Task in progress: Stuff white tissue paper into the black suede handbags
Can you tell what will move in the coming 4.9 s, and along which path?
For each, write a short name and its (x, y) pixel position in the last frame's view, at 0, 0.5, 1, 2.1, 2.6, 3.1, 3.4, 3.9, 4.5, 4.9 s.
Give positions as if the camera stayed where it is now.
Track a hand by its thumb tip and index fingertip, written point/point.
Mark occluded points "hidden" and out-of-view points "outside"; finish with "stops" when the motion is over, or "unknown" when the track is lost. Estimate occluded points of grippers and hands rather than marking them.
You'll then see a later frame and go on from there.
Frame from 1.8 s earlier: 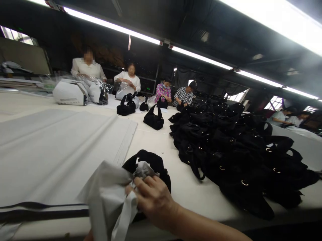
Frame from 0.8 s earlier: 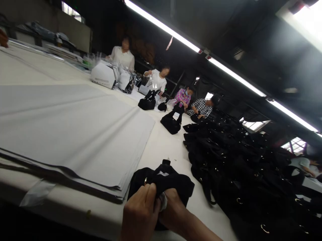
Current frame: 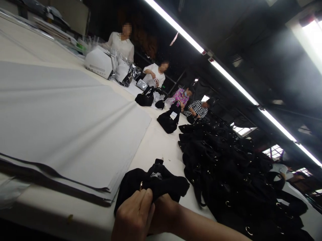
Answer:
black suede handbag: (152, 193) (156, 196) (157, 186) (163, 201) (165, 204) (165, 206) (167, 205) (166, 196) (169, 195) (175, 224)
crumpled white tissue paper: (157, 200) (157, 196) (159, 180) (163, 184) (163, 191) (166, 197) (171, 195) (166, 189) (166, 190) (159, 207)
left hand: (152, 200)/(154, 192) (145, 195)/(148, 194) (152, 203)/(147, 195) (160, 214)/(163, 211) (164, 219)/(165, 219) (152, 218)/(153, 211) (151, 213)/(152, 210) (174, 225)/(167, 225) (176, 218)/(181, 213) (166, 185)/(170, 179)
right hand: (136, 217)/(142, 217) (164, 204)/(158, 179) (166, 187)/(161, 183) (172, 196)/(162, 204) (172, 211)/(159, 211) (175, 230)/(159, 212) (178, 231)/(163, 193) (168, 201)/(162, 201) (166, 191)/(162, 183) (172, 220)/(172, 220)

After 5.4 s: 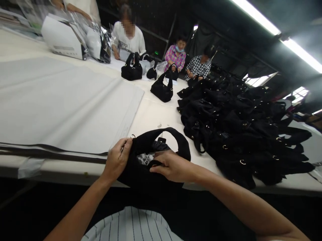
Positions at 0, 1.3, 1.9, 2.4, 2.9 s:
left hand: (132, 140)/(134, 137) (131, 143)/(135, 139) (145, 173)/(147, 164) unknown
right hand: (152, 167)/(161, 170) (154, 159)/(153, 164) (148, 171)/(153, 174) unknown

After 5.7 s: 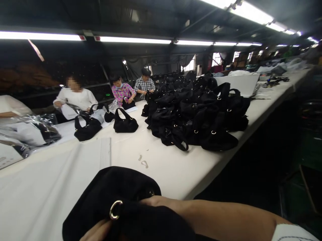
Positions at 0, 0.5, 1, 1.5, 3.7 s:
black suede handbag: hidden (131, 203) (124, 215) (135, 211) (144, 189)

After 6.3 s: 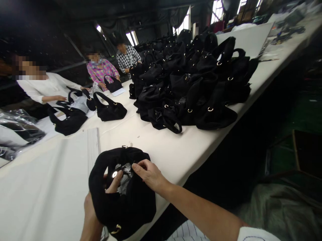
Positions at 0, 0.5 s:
right hand: (133, 165)/(137, 168) (136, 176)/(136, 169)

